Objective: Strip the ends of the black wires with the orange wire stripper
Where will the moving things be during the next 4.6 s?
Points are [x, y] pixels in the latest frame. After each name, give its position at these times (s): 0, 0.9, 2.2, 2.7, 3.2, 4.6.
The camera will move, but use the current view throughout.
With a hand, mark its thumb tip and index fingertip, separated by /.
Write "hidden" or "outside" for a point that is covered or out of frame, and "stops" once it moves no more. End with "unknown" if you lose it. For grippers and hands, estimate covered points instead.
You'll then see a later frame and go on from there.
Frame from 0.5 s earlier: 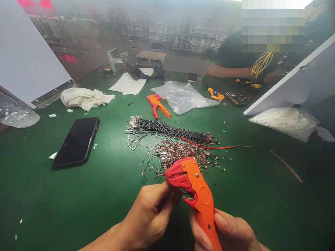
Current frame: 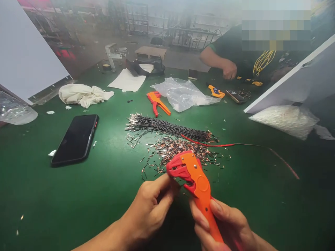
orange wire stripper with red jaws: [200, 185] [206, 182] [227, 187] [212, 183] [214, 185] [206, 199]
short black wire: [178, 185] [178, 183] [176, 180] [171, 178] [165, 166] [167, 165]
left hand: [180, 189]/[187, 193] [173, 184]/[178, 188] [168, 172]/[169, 186] [181, 186]/[173, 189] [168, 161]/[157, 170] [159, 156]/[153, 170]
right hand: [206, 196]/[205, 225] [217, 196]/[203, 226] [242, 230]/[185, 192] [222, 220]/[180, 194] [222, 225]/[179, 186] outside/[175, 212]

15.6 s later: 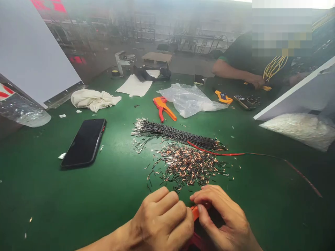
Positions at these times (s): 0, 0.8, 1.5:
left hand: [190, 217]/[193, 220] [187, 211]/[189, 215] [166, 177]/[168, 178]
right hand: [202, 205]/[195, 207] [199, 191]/[196, 193] [203, 219]/[192, 200]

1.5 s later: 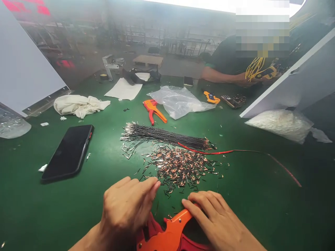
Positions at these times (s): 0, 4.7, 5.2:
left hand: [155, 183]/[157, 183] [153, 174]/[153, 184] [155, 177]/[158, 183]

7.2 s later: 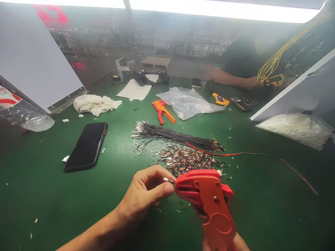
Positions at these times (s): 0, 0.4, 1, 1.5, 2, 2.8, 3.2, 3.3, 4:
orange wire stripper with red jaws: [216, 214] [209, 211] [210, 211] [216, 215] [218, 216] [215, 215] [206, 220] [204, 221] [188, 230]
short black wire: [170, 181] [172, 183] [173, 183] [174, 189] [174, 189] [172, 180] hidden hidden hidden
left hand: [174, 184]/[173, 189] [170, 174]/[165, 190] [172, 180]/[165, 194] [172, 181]/[166, 197] [173, 182]/[167, 197] [169, 172]/[163, 186] [156, 162]/[157, 168] [158, 166]/[159, 171] [168, 188]/[175, 194]
right hand: [200, 211]/[185, 205] [211, 195]/[180, 193] [211, 194]/[183, 199] [202, 215]/[183, 208] [189, 212]/[178, 208] [195, 204]/[178, 208] unknown

